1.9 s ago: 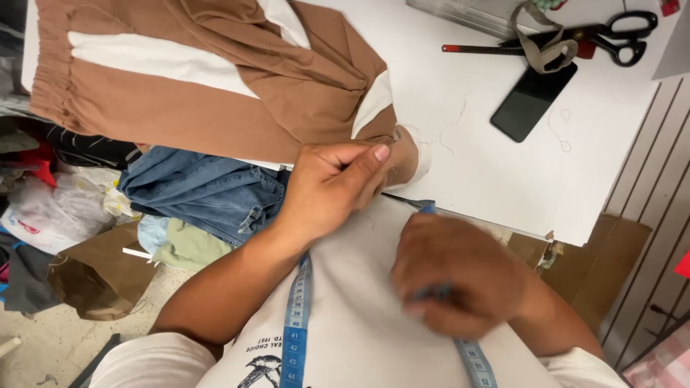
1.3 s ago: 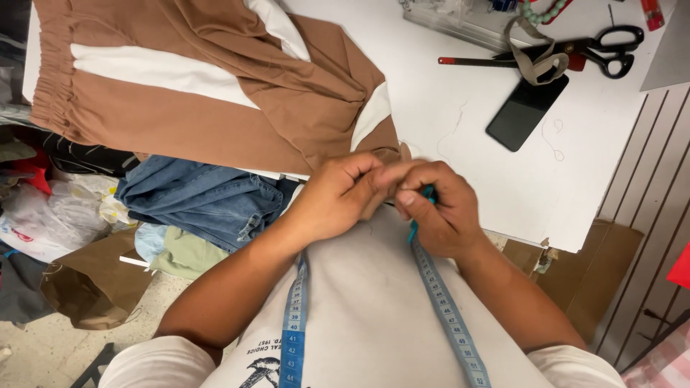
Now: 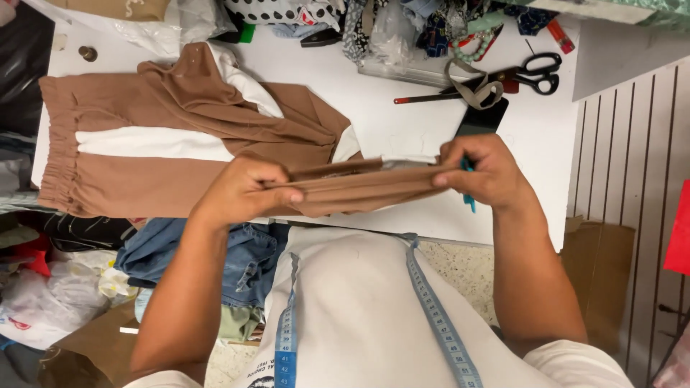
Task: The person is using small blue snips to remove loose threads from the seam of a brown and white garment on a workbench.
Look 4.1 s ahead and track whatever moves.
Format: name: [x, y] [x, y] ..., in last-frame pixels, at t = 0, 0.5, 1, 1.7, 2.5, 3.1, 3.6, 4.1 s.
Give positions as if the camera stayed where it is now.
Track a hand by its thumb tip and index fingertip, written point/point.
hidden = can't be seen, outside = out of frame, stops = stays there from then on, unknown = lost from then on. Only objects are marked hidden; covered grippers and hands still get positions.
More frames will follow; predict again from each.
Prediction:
brown and white pants: [237, 149] [230, 154] [229, 148] [226, 154] stops
small blue thread snips: [467, 175] [439, 171] [405, 231] [406, 234] [399, 233] [399, 223] stops
left hand: [303, 201]/[286, 204] [355, 187]/[364, 195] [366, 194]/[369, 212] [363, 205]/[371, 208] [351, 208]/[360, 219] [354, 200]/[351, 218] [355, 204]/[349, 221] [353, 202]/[347, 222]
right hand: [432, 180]/[449, 179] [404, 164]/[407, 133] [391, 231]/[390, 224] [401, 232]/[394, 228] [391, 236]/[389, 226] [376, 227]/[377, 219] [374, 222]/[379, 221] [372, 220]/[376, 220]

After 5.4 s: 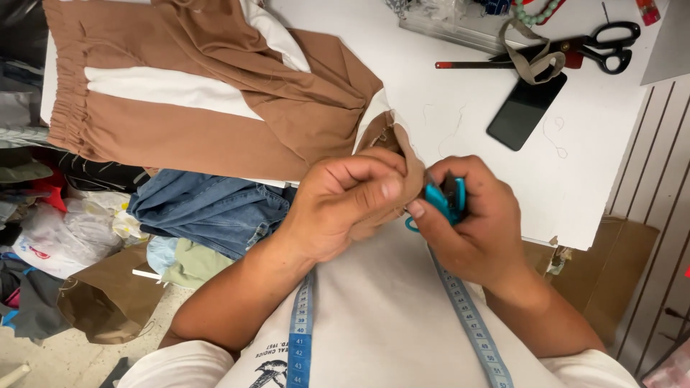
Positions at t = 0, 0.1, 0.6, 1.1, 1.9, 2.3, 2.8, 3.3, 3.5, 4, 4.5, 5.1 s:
small blue thread snips: [442, 198] [447, 189] [443, 183] [431, 218] [450, 217] [451, 200] [485, 160] [435, 199] [436, 190] [486, 138] [423, 188] [438, 177]
left hand: [395, 184]/[401, 193] [403, 206]/[405, 182] [395, 175]/[397, 186] [374, 190]/[393, 192] [381, 182]/[386, 178] [390, 184]/[390, 182] [379, 175]/[379, 183] [385, 175]/[386, 183] [385, 177]/[387, 183] [376, 169]/[377, 176] [387, 183]/[387, 186] [379, 180]/[366, 193]
right hand: [414, 201]/[432, 189] [419, 189]/[440, 176] [391, 179]/[430, 168] [414, 220]/[417, 212] [428, 210]/[421, 216] [404, 188]/[417, 187] [451, 145]/[458, 149] [397, 189]/[410, 185] [399, 181]/[405, 179] [467, 121]/[469, 130] [398, 174]/[405, 181] [407, 167]/[414, 168]

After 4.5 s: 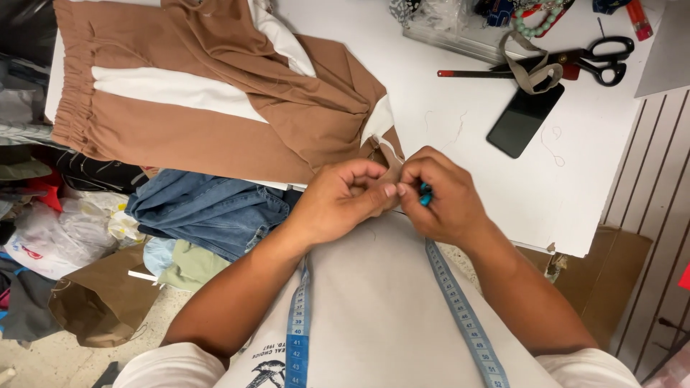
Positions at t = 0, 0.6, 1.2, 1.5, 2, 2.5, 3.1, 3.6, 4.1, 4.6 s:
small blue thread snips: [425, 194] [440, 183] [436, 204] [430, 212] [452, 196] [423, 206] [452, 223] [446, 215] [441, 211] [461, 230]
left hand: [390, 188]/[390, 191] [382, 185]/[369, 198] [377, 213]/[378, 205] [376, 218]/[381, 202] [371, 212]/[376, 199] [385, 215]/[394, 201] [377, 187]/[374, 204] [411, 234]/[400, 196] [398, 249]/[400, 226] [381, 220]/[385, 199]
right hand: [400, 179]/[407, 187] [410, 172]/[417, 173] [412, 196]/[412, 201] [403, 204]/[404, 205] [419, 195]/[421, 183] [391, 226]/[407, 223] [464, 210]/[440, 167] [414, 220]/[424, 203] [421, 238]/[416, 202] [430, 245]/[432, 224]

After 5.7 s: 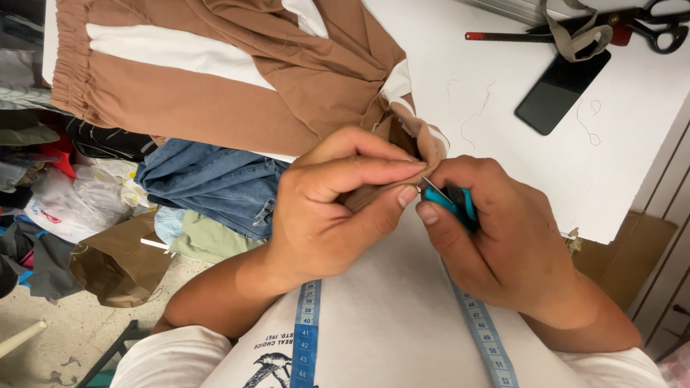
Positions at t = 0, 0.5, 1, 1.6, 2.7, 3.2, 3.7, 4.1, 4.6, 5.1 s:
brown and white pants: [265, 83] [266, 82] [270, 82] [273, 82] [269, 83] [269, 83] [270, 86] [279, 84] [276, 83] [272, 82]
small blue thread snips: [451, 203] [468, 214] [444, 194] [451, 199] [469, 218] [480, 207] [516, 152] [472, 197] [457, 192] [482, 164]
left hand: [412, 191]/[418, 166] [419, 170]/[419, 158] [414, 190]/[404, 174] [408, 185]/[419, 164] [418, 190]/[428, 174] [412, 189]/[427, 173] [411, 192]/[421, 177] [418, 183]/[425, 167] [415, 178]/[426, 163] [401, 172]/[408, 163]
right hand: [432, 206]/[440, 184] [475, 210]/[455, 205] [428, 193]/[432, 186] [428, 197]/[441, 183] [481, 212]/[465, 213] [432, 194]/[445, 190] [493, 138]/[494, 135] [425, 188]/[436, 185] [433, 178]/[439, 188] [432, 181]/[440, 138]

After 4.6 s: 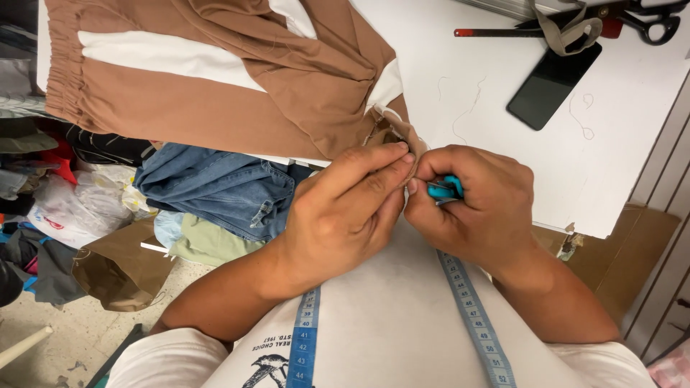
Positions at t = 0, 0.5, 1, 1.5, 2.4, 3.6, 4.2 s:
brown and white pants: [258, 85] [256, 84] [246, 86] [253, 84] [244, 84] [355, 110] [359, 110]
small blue thread snips: [444, 190] [467, 161] [469, 163] [444, 175] [467, 106] [553, 195] [532, 192]
left hand: [400, 177]/[409, 161] [388, 171]/[395, 161] [389, 192]/[401, 184] [363, 186]/[369, 176] [374, 160]/[387, 168] [523, 161]/[530, 174] [497, 164]/[503, 172]
right hand: [420, 176]/[426, 185] [418, 179]/[424, 136] [413, 181]/[430, 160] [414, 191]/[394, 160] [429, 114]/[441, 86] [544, 199]/[534, 186] [526, 192]/[514, 180]

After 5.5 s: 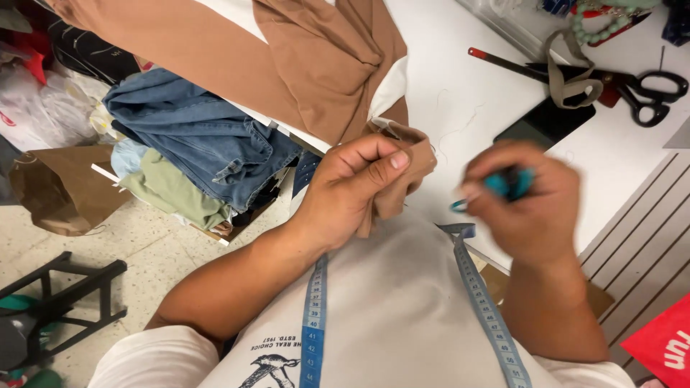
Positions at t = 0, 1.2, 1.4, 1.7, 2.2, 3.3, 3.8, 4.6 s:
brown and white pants: [272, 52] [276, 54] [272, 55] [276, 61] [285, 60] [277, 59] [275, 57] [280, 54]
small blue thread snips: [502, 185] [477, 168] [444, 228] [422, 217] [425, 205] [435, 200] [449, 195] [453, 118]
left hand: [400, 155]/[403, 173] [387, 198]/[393, 188] [381, 177]/[399, 172] [379, 177]/[395, 193] [392, 188]/[391, 192] [393, 179]/[384, 185] [409, 199]/[360, 203] [388, 193]/[396, 174]
right hand: [455, 186]/[475, 176] [427, 179]/[442, 145] [428, 223]/[423, 227] [415, 214]/[413, 203] [409, 207]/[411, 196] [387, 192]/[400, 186] [403, 182]/[411, 188] [447, 132]/[478, 108]

